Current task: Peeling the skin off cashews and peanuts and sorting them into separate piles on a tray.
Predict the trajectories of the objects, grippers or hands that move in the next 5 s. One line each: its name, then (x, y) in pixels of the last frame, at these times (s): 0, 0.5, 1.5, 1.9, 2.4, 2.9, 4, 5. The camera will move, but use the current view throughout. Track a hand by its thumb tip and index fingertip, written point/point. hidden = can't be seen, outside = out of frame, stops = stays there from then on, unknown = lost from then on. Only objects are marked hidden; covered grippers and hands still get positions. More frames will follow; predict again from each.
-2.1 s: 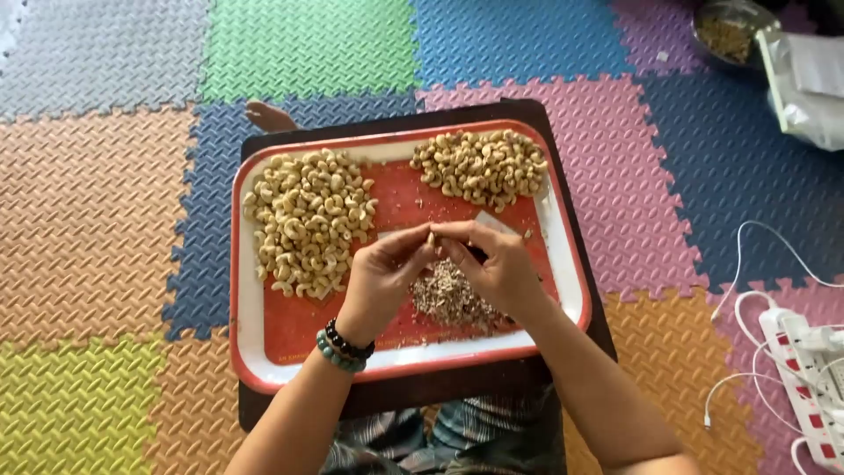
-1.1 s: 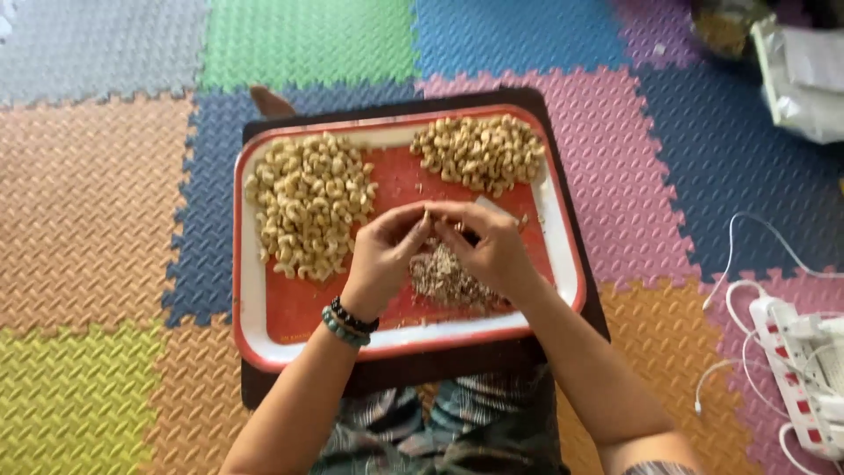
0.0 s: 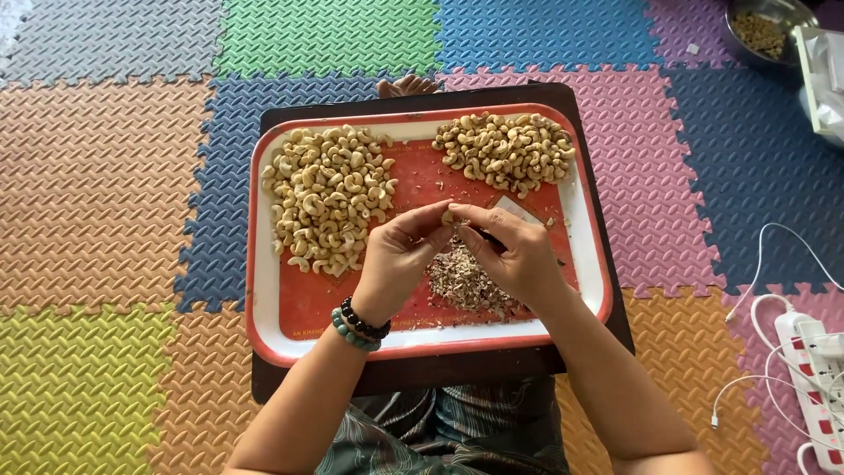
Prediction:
small black-handled peeling knife: (492, 241) (499, 240) (503, 236) (575, 184) (519, 216) (507, 226) (525, 244) (501, 242)
cashew nut: (448, 218) (449, 217) (451, 215) (392, 188) hidden hidden hidden hidden
cashew nut: hidden hidden hidden hidden (470, 217) (449, 212) (457, 220) (457, 222)
left hand: (453, 229)/(450, 199) (455, 231)/(447, 200) (449, 224)/(452, 197) (395, 198)/(389, 170) (455, 230)/(455, 196) (442, 218)/(443, 204) (453, 226)/(453, 208) (450, 227)/(452, 205)
right hand: (451, 226)/(446, 205) (459, 225)/(456, 206) (462, 218)/(461, 198) (548, 189)/(571, 135) (474, 234)/(491, 162) (480, 215)/(468, 178) (465, 227)/(454, 218) (464, 225)/(455, 211)

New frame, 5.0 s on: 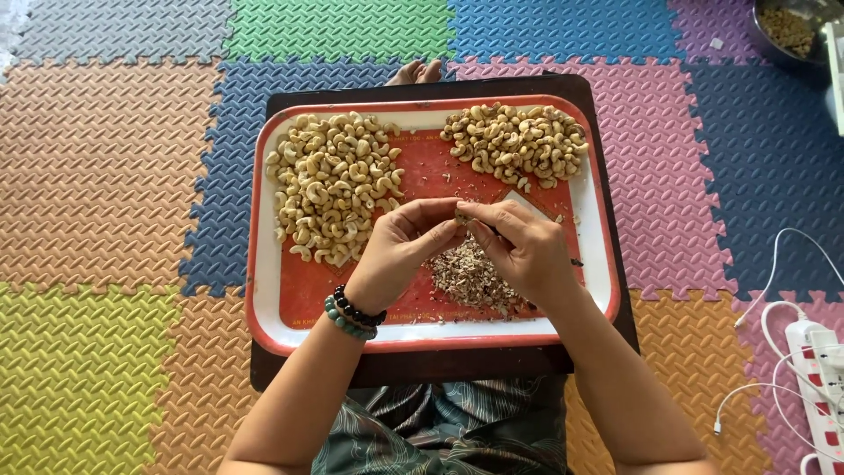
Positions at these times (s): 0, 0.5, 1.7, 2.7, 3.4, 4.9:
right hand: (469, 221)/(460, 207) (463, 224)/(458, 210) (464, 230)/(455, 220) (465, 228)/(456, 223) (463, 220)/(457, 208) (470, 213)/(462, 203)

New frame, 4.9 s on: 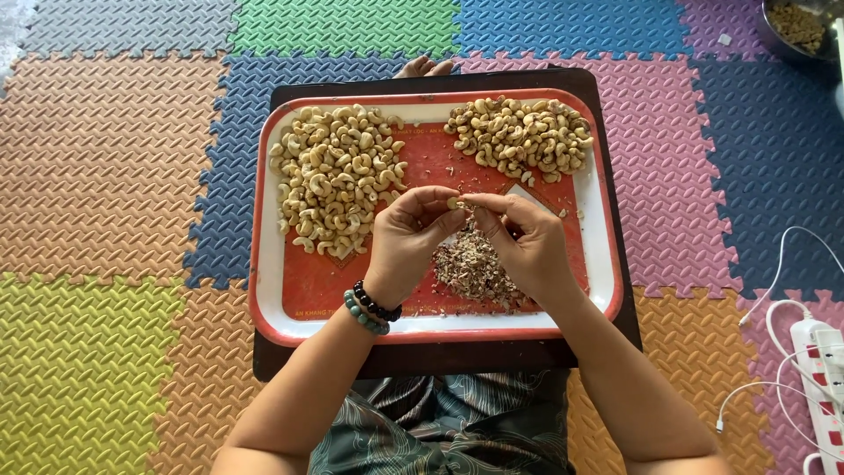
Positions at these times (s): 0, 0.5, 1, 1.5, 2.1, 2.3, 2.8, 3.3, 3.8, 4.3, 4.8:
small black-handled peeling knife: (509, 228) (508, 235) (506, 236) (525, 241) (512, 233) (504, 236) (534, 236) (512, 235) (510, 234) (531, 235) (515, 232)
right hand: (473, 205)/(465, 194) (464, 212)/(461, 199) (465, 219)/(461, 205) (469, 219)/(462, 212) (470, 215)/(466, 202) (465, 219)/(463, 197) (473, 220)/(462, 203) (471, 221)/(467, 196) (469, 222)/(466, 200) (471, 219)/(459, 200) (476, 215)/(470, 192)

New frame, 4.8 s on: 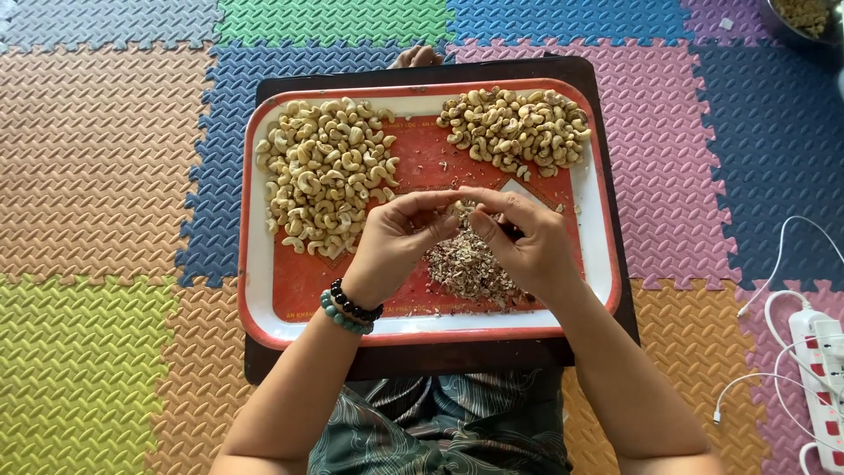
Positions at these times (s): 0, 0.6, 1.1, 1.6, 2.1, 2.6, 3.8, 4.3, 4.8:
small black-handled peeling knife: (509, 230) (502, 235) (533, 237) (510, 233) (537, 212) (585, 194) (507, 228) (496, 229) (503, 236)
cashew nut: hidden hidden hidden hidden hidden (528, 160) (449, 193) (455, 200) (451, 200)
left hand: (459, 219)/(457, 194) (459, 227)/(453, 201) (463, 224)/(452, 205) (450, 212)/(450, 191) (453, 215)/(441, 188) (446, 207)/(433, 206) (443, 204)/(443, 178) (453, 207)/(438, 176) (446, 213)/(428, 177)
right hand: (468, 212)/(461, 188) (460, 225)/(458, 201) (470, 216)/(452, 199) (467, 215)/(466, 191) (496, 194)/(496, 170) (531, 180)/(520, 139) (467, 210)/(459, 180) (453, 211)/(449, 187) (462, 214)/(454, 200)

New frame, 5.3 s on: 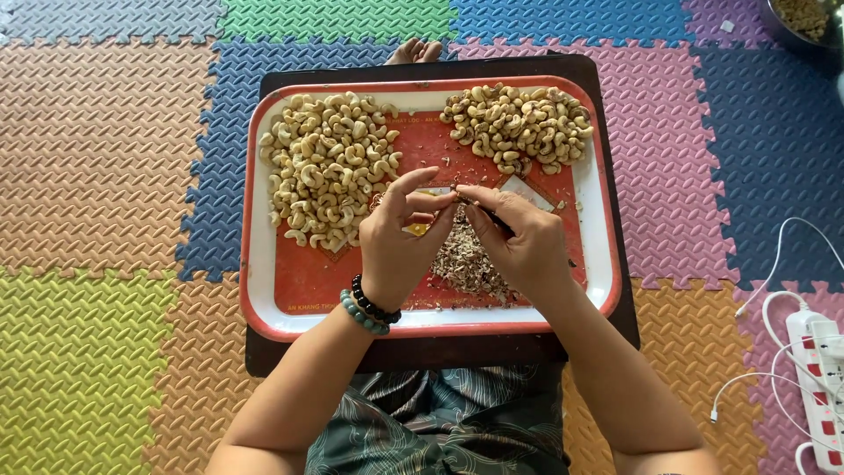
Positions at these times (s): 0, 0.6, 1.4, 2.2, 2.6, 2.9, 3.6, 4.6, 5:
left hand: (451, 208)/(434, 170) (457, 204)/(456, 179) (456, 204)/(449, 185) (458, 212)/(449, 200) (464, 208)/(457, 192) (458, 209)/(453, 197) (463, 210)/(460, 193) (464, 210)/(461, 184) (460, 212)/(451, 177)

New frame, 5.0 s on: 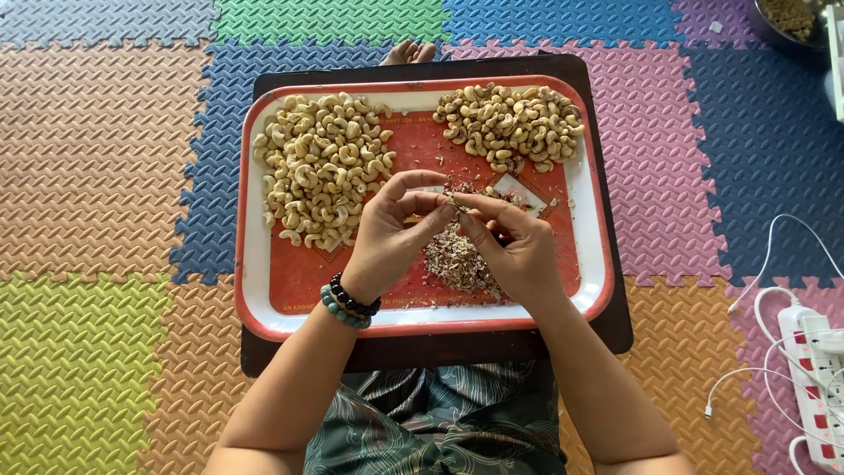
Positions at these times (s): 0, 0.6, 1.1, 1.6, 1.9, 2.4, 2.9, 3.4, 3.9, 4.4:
small black-handled peeling knife: (501, 236) (501, 240) (495, 248) (499, 238) (497, 236) (495, 233) (496, 233) (505, 231) (518, 235) (562, 216)
cashew nut: (451, 202) (449, 212) (442, 231) (449, 209) (450, 204) (453, 204) (455, 203) (460, 203) (468, 213) hidden
left hand: (453, 210)/(444, 175) (448, 219)/(441, 182) (442, 236)/(442, 203) (443, 213)/(448, 192) (445, 208)/(447, 190) (456, 209)/(453, 196) (454, 207)/(450, 195) (455, 208)/(454, 198) (460, 215)/(463, 206) (427, 197)/(431, 185)
right hand: (460, 216)/(456, 197) (459, 225)/(454, 206) (449, 242)/(444, 223) (464, 221)/(459, 197) (456, 215)/(453, 194) (459, 209)/(454, 193) (458, 207)/(453, 192) (466, 206)/(462, 195) (472, 214)/(466, 205) (499, 195)/(488, 154)

